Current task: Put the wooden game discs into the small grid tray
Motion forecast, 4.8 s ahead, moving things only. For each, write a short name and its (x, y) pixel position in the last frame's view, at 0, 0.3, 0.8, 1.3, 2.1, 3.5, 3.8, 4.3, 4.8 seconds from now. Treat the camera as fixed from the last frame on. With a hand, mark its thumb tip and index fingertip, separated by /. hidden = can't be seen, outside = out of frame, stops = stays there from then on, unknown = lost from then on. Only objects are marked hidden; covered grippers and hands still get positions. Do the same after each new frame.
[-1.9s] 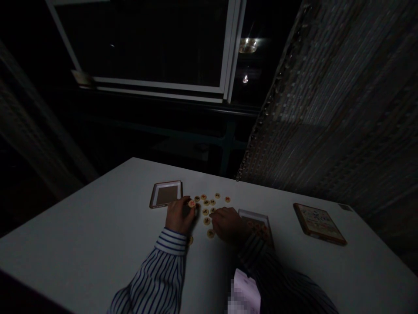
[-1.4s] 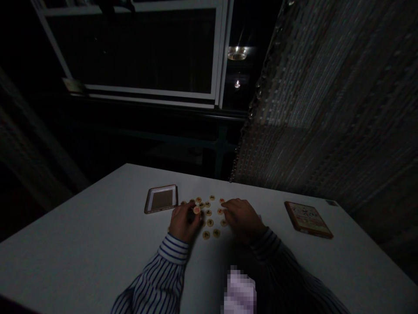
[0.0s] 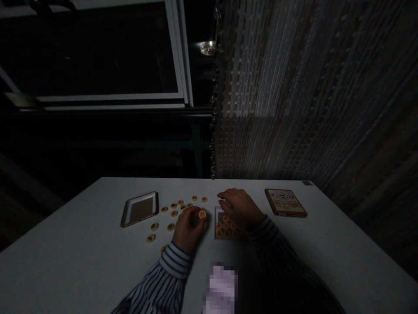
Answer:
round wooden disc with red character: (202, 215) (208, 209) (215, 214) (215, 214) (213, 214) (220, 214) (220, 215) (220, 217) hidden
left hand: (203, 218)/(200, 210) (210, 211)/(207, 205) (216, 219)/(213, 211) (216, 218)/(211, 209) (212, 214)/(212, 211) (212, 222)/(217, 214) stops
right hand: (221, 202)/(217, 197) (222, 202)/(218, 197) (217, 213)/(217, 211) (218, 212)/(216, 212) (215, 215)/(212, 211) (220, 215)/(221, 213) stops

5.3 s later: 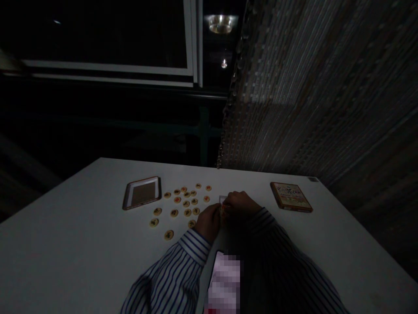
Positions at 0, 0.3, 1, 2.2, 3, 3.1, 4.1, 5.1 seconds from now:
round wooden disc with red character: (177, 200) (177, 200) (177, 200) hidden (179, 198) (181, 197) (194, 198) (217, 204)
right hand: (227, 208)/(225, 206) (227, 209)/(227, 207) (231, 197)/(232, 199) (222, 206)/(218, 201) (223, 207)/(219, 202) (223, 207)/(219, 202) (225, 205)/(221, 200) (233, 201)/(229, 194)

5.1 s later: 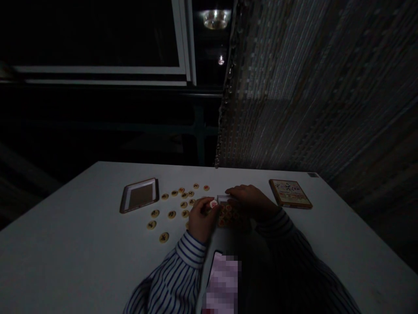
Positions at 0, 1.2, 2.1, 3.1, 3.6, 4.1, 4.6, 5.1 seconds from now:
round wooden disc with red character: (214, 204) (218, 207) (218, 204) (220, 207) (221, 209) hidden hidden hidden
left hand: (217, 206)/(213, 199) (218, 205)/(217, 204) (217, 204)/(218, 200) (220, 211)/(222, 206) stops
right hand: (230, 201)/(226, 194) (225, 203)/(222, 197) (219, 210)/(216, 203) (224, 201)/(226, 198) (221, 199)/(226, 200) stops

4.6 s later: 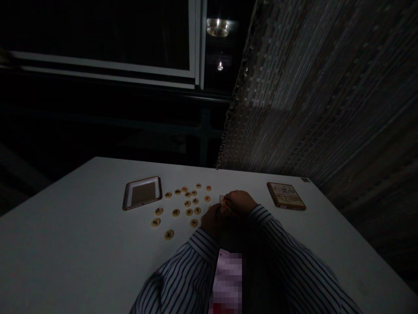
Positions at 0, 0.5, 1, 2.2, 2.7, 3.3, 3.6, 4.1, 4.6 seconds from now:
round wooden disc with red character: (207, 199) (207, 199) (207, 199) (207, 199) (207, 199) (211, 197) (213, 196) (217, 193) (226, 195)
left hand: (223, 211)/(223, 205) (223, 212)/(223, 206) (225, 213)/(223, 205) (218, 210)/(219, 203) (206, 202)/(206, 193) (208, 200)/(210, 194) (208, 199)/(210, 194) (219, 195)/(219, 187) (226, 198)/(227, 187)
right hand: (227, 202)/(229, 202) (226, 202)/(227, 203) (227, 203)/(227, 201) (230, 198)/(229, 197) (231, 193)/(228, 192) (236, 191)/(233, 189) (236, 193)/(232, 189) (233, 194)/(230, 191) (230, 195)/(226, 193)

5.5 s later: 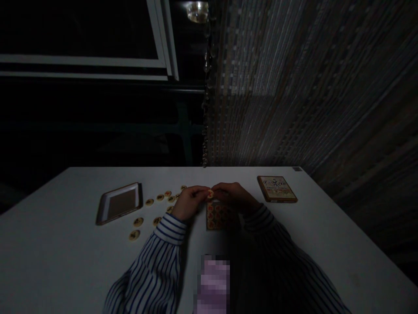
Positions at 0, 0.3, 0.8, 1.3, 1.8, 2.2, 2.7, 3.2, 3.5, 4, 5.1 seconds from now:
round wooden disc with red character: (210, 194) (210, 193) (212, 195) (219, 198) (220, 199) hidden hidden hidden hidden hidden hidden
left hand: (211, 192)/(212, 191) (209, 191)/(213, 191) (208, 193)/(210, 191) (205, 195)/(207, 192) (204, 199)/(207, 195) stops
right hand: (215, 195)/(210, 192) (211, 198)/(209, 191) (213, 199)/(211, 193) (219, 202)/(221, 197) (220, 201)/(222, 197) (220, 201)/(223, 199) stops

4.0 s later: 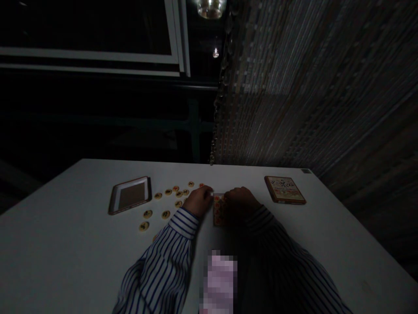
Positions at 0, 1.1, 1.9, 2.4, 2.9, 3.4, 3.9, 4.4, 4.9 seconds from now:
round wooden disc with red character: (176, 188) (176, 188) hidden hidden hidden hidden (181, 177) (208, 188) (219, 194)
left hand: (211, 196)/(214, 192) (211, 197)/(214, 192) (189, 182)/(189, 176) (173, 188)/(177, 182) (176, 188)/(179, 185) (177, 186)/(178, 183) (183, 178)/(182, 172) (209, 191)/(211, 182) (219, 197)/(223, 187)
right hand: (228, 200)/(229, 200) (228, 200)/(230, 199) (228, 190)/(228, 190) (215, 196)/(214, 197) (214, 202)/(211, 200) (217, 200)/(214, 198) (218, 197)/(216, 195) (228, 194)/(226, 195) (224, 192)/(223, 195)

